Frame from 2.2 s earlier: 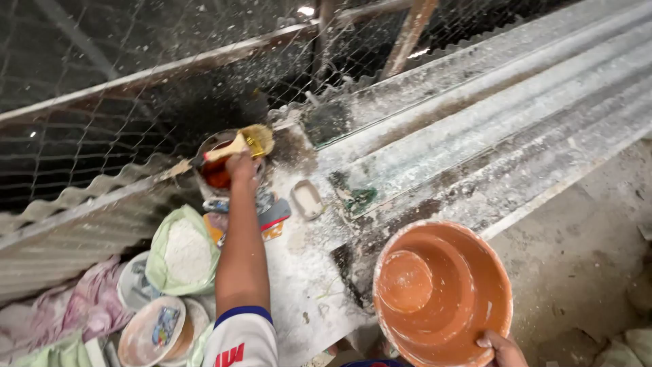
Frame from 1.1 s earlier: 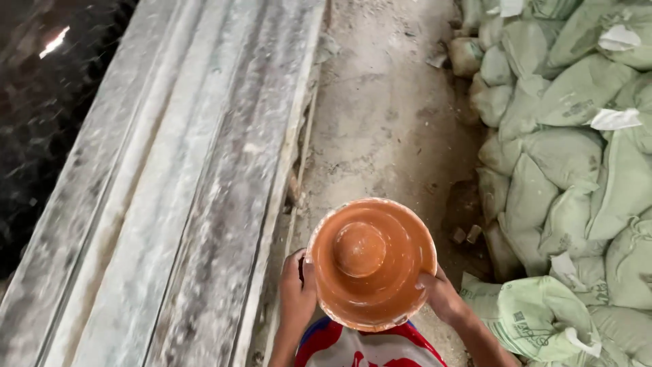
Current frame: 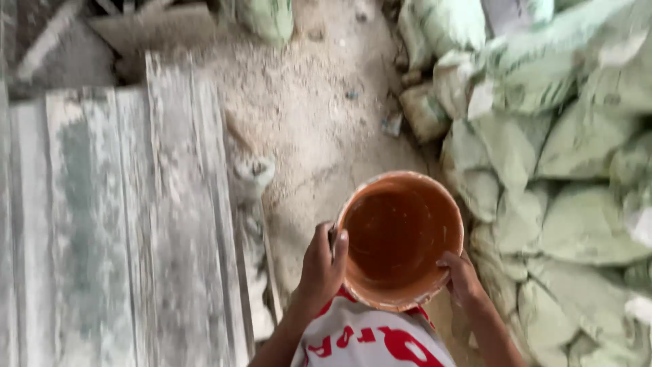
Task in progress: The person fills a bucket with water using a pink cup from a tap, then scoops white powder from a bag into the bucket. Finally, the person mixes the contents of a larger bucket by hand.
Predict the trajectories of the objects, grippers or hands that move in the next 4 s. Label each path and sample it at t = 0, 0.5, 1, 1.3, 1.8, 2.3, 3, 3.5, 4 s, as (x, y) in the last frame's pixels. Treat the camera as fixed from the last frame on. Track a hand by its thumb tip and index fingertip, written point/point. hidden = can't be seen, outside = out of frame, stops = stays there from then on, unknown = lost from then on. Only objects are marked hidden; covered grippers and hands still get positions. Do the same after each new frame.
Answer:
orange plastic bucket: (399, 241) outside outside outside outside outside outside outside outside
left hand: (344, 235)/(338, 227) (269, 5)/(270, 16) outside outside outside outside outside outside outside
right hand: (441, 255)/(434, 242) (373, 20)/(368, 31) outside outside outside outside outside outside outside

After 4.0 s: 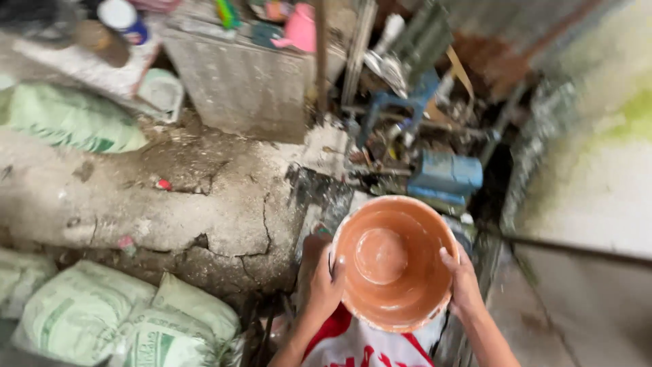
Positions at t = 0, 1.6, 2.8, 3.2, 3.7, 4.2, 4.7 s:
orange plastic bucket: (394, 263) hidden (270, 164) stops
pink plastic cup with handle: (301, 29) (301, 29) (301, 29) (304, 27) (289, 112) (328, 130) (326, 128)

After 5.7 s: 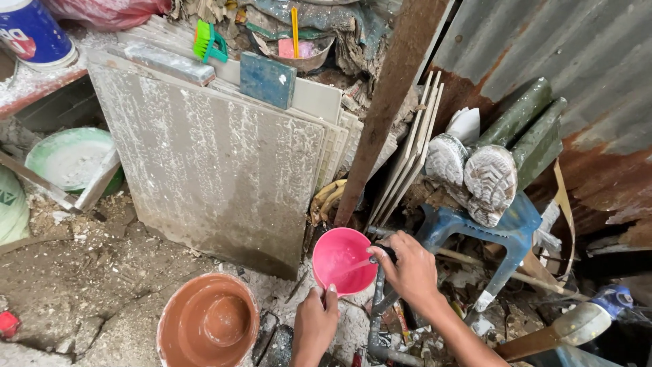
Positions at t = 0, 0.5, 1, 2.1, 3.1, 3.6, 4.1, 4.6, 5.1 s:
right hand: (370, 251)/(388, 246) (379, 246)/(390, 246) (399, 249)/(385, 234) (399, 253)/(382, 238) stops

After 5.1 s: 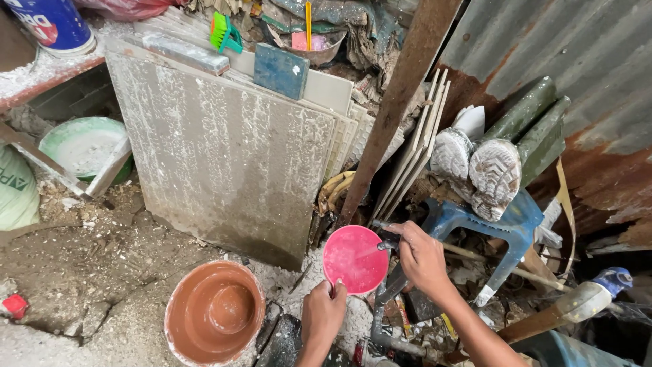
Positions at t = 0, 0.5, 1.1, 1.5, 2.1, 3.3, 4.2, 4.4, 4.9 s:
pink plastic cup with handle: (356, 259) (353, 261) (355, 262) (357, 263) (354, 262) (192, 361) outside outside outside
left hand: (340, 285)/(340, 299) (339, 287)/(340, 300) (341, 286)/(340, 300) (342, 288)/(342, 302) (340, 287)/(336, 300) outside outside outside outside
right hand: (406, 242)/(391, 228) (407, 241)/(389, 228) (408, 241)/(389, 232) (407, 243)/(391, 238) (417, 255)/(407, 261) (261, 327)/(254, 325) (264, 317)/(270, 317) (262, 324)/(269, 317) (263, 322)/(257, 323)

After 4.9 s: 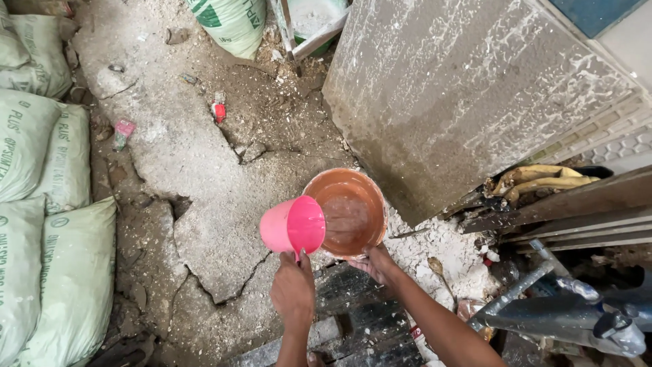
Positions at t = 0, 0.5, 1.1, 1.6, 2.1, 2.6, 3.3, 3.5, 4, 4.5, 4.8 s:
orange plastic bucket: (344, 214) (341, 219) (341, 224) (335, 224) stops
pink plastic cup with handle: (293, 226) (291, 217) (299, 215) (423, 222) (526, 266) (524, 263) (519, 257) (516, 258) (517, 252) (510, 253) (507, 252)
dark tap handle: hidden hidden hidden (555, 280) (587, 282) (578, 282) stops
left hand: (303, 253)/(292, 263) (305, 249)/(293, 254) (313, 253)/(302, 251) (398, 236)/(384, 228) (488, 281)/(467, 277) (487, 282)/(469, 281) (484, 280)/(469, 280) (478, 281)/(468, 284) (480, 279)/(467, 283) (473, 277)/(464, 285) (473, 276)/(463, 282)
right hand: (364, 245)/(357, 241) (362, 250)/(358, 246) (364, 254)/(369, 248) (466, 293)/(461, 269) (597, 330)/(597, 286) (578, 287)/(589, 272) (576, 288)/(589, 278) stops

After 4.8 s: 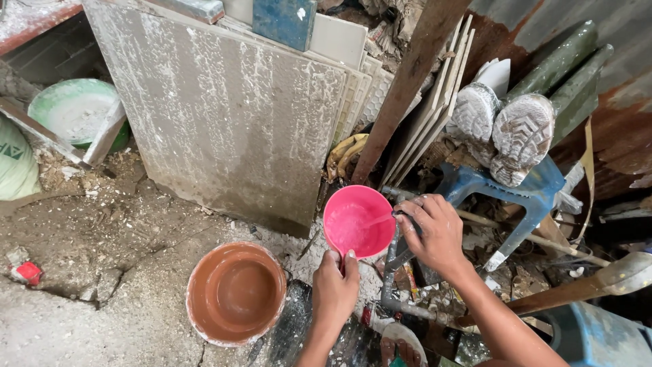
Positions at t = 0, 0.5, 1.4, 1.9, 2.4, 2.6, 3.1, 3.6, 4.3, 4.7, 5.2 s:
pink plastic cup with handle: (359, 221) (358, 223) (365, 222) (369, 219) (368, 220) (368, 220) (369, 219) (366, 218) (365, 218) (370, 219) (372, 218)
left hand: (350, 256)/(350, 265) (351, 256)/(348, 266) (356, 256)/(355, 266) (361, 252)/(360, 262) (361, 250)/(359, 261) (361, 254)/(361, 262) (364, 252)/(361, 261) (361, 256)/(360, 264) (357, 247)/(356, 265) (363, 248)/(361, 268) (366, 245)/(361, 263)

